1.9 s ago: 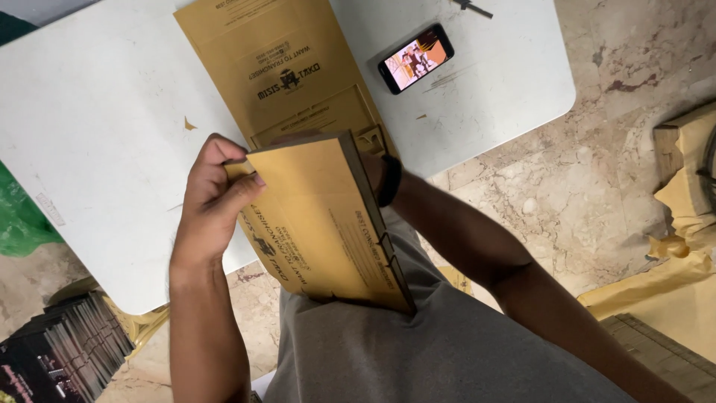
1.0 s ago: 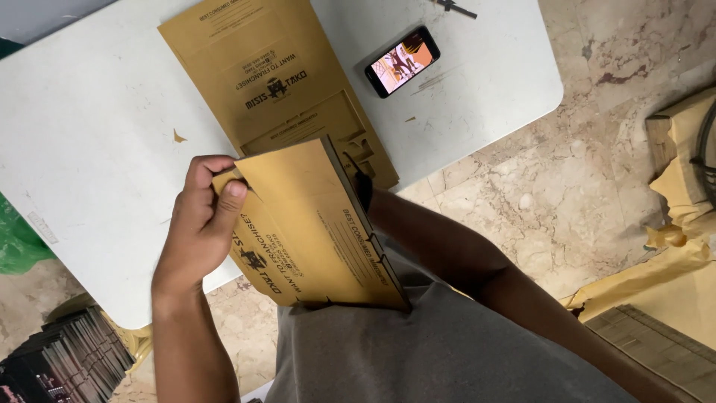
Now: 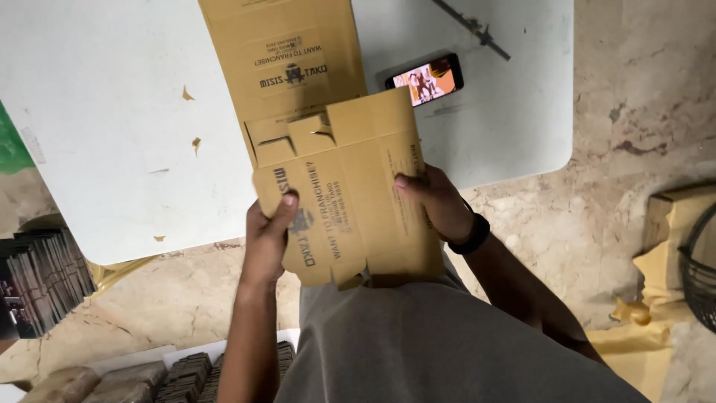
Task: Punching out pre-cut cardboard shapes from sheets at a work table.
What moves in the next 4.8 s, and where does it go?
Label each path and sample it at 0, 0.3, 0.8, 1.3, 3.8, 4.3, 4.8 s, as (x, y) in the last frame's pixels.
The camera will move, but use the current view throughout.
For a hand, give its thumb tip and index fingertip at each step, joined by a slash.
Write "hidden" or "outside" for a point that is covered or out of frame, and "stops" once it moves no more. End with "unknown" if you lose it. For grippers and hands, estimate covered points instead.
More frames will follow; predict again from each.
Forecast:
stack of brown printed box cutouts: (347, 193) (405, 167) outside outside hidden hidden hidden
bunch of die-cut cardboard sheets with window frame border: (293, 84) (293, 84) (293, 84) (293, 84) (256, 105) (285, 108) (302, 112)
left hand: (293, 187)/(298, 186) (344, 138)/(351, 129) (353, 212)/(335, 191) (350, 211)/(339, 196) unknown
right hand: (394, 176)/(383, 171) (450, 162)/(437, 137) outside outside (317, 171)/(330, 184) (352, 177)/(355, 175) (352, 173)/(362, 168)

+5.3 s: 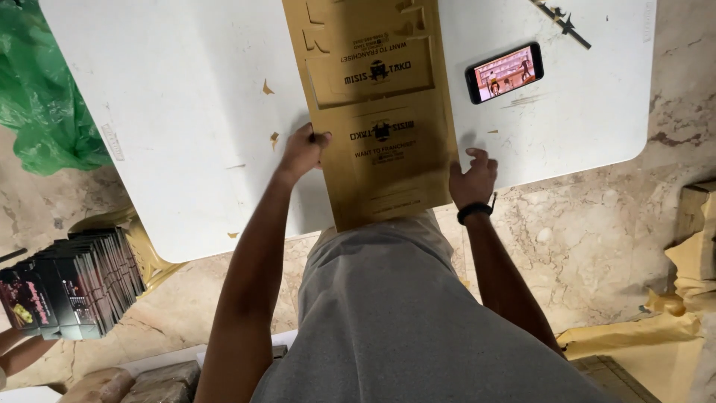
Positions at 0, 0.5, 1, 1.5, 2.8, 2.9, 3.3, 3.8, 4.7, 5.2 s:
left hand: (330, 132)/(327, 139) (329, 136)/(320, 144) (340, 117)/(327, 142) (332, 136)/(316, 152) (338, 187)/(329, 192) (344, 189)/(332, 192) (339, 180)/(327, 185) (350, 165)/(344, 172) (345, 160)/(329, 154) (346, 161)/(335, 148)
right hand: (446, 163)/(458, 155) (340, 140)/(352, 154) (347, 139)/(351, 151) (342, 142)/(349, 157) (350, 187)/(364, 195) (352, 185)/(363, 194) (353, 192)/(368, 202) (365, 202)/(375, 209) (350, 141)/(350, 158) (352, 147)/(354, 167)

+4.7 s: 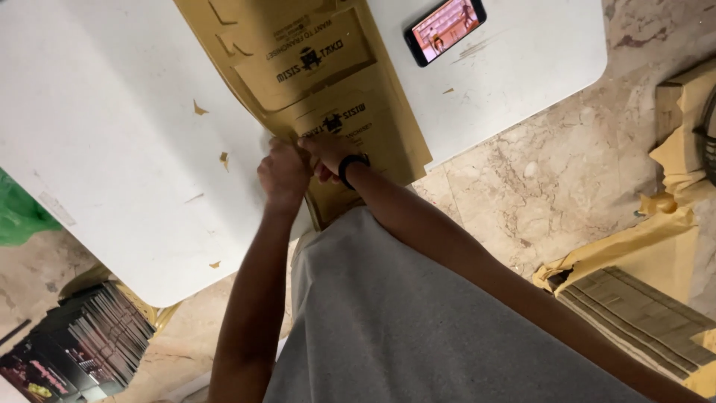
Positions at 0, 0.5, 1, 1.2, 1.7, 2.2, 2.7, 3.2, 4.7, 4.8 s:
left hand: (303, 158)/(285, 157) (304, 160)/(288, 150) (301, 184)/(288, 187) (329, 212)/(315, 219) (331, 215)/(329, 224) (319, 230)/(337, 222) (321, 231)/(342, 223) (316, 206)/(295, 203) (373, 90)/(310, 69) (375, 90)/(311, 67)
right hand: (300, 140)/(307, 156) (305, 144)/(315, 163) (311, 139)/(312, 153) (320, 149)/(322, 167) (354, 198)/(365, 184) (356, 201)/(370, 192) (357, 197)/(366, 193) (435, 149)/(438, 155) (389, 106)/(401, 93) (387, 103)/(401, 91)

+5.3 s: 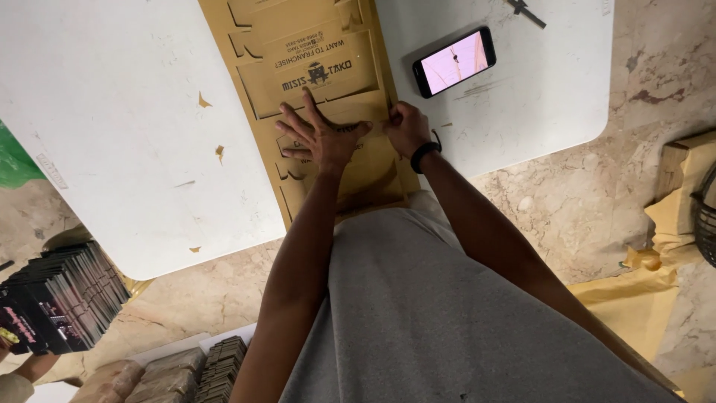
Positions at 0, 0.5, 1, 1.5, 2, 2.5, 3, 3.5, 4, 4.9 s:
left hand: (370, 122)/(301, 90) (372, 123)/(303, 91) (371, 120)/(300, 91) (387, 136)/(316, 100) (387, 136)/(318, 99) (385, 134)/(317, 99) (365, 132)/(314, 100) (374, 140)/(318, 99) (377, 141)/(318, 100) (368, 128)/(312, 101)
right hand: (383, 124)/(391, 121) (376, 114)/(389, 111) (382, 130)/(392, 122) (387, 141)/(391, 138) (390, 152)/(407, 162) (388, 153)/(400, 161) (365, 154)/(388, 170) (380, 146)/(382, 161) (386, 142)/(390, 153) (376, 126)/(374, 139)

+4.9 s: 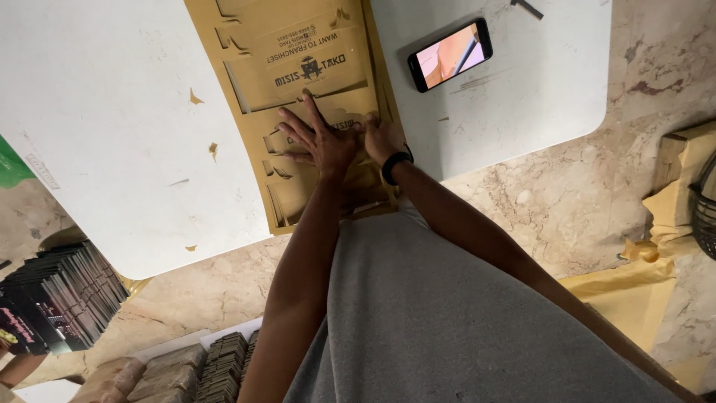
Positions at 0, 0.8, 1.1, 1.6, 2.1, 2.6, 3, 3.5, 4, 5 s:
bunch of die-cut cardboard sheets with window frame border: (312, 103) (311, 102) (305, 100) (306, 111) (318, 126) (313, 140) (245, 201) (125, 188) (86, 147) (139, 145)
left hand: (360, 121)/(302, 94) (344, 142)/(290, 106) (277, 135)/(252, 103) (256, 149)/(242, 119) (267, 171)/(255, 141) (268, 202)/(261, 167) (205, 270)/(167, 244) (49, 257)/outside (15, 206)/outside (97, 183)/(59, 153)
right hand: (369, 119)/(367, 133) (370, 110)/(367, 127) (350, 114)/(348, 136) (365, 118)/(367, 143) (388, 128)/(387, 146) (395, 131)/(394, 124) (320, 180)/(319, 129) (220, 189)/(197, 145) (158, 155)/(140, 115) (185, 150)/(183, 120)

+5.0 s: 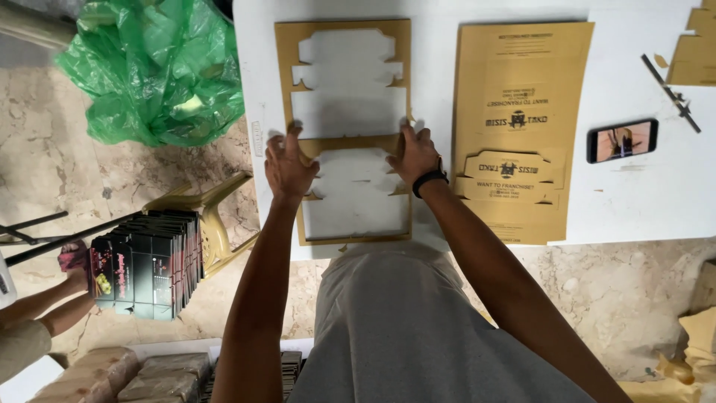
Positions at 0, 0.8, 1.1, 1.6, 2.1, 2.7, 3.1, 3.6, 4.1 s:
stack of brown printed box cutouts: (506, 193) (498, 202) (523, 206) (631, 171) (694, 134) outside outside stops
left hand: (311, 165)/(300, 132) (470, 217)/(448, 210) (512, 227)/(500, 219) (635, 213)/(603, 194) (605, 201)/(620, 187) (470, 228)/(439, 223) stops
right hand: (391, 158)/(403, 134) (525, 226)/(540, 213) (535, 230)/(544, 214) (622, 236)/(608, 220) (700, 170)/(682, 159) outside outside stops

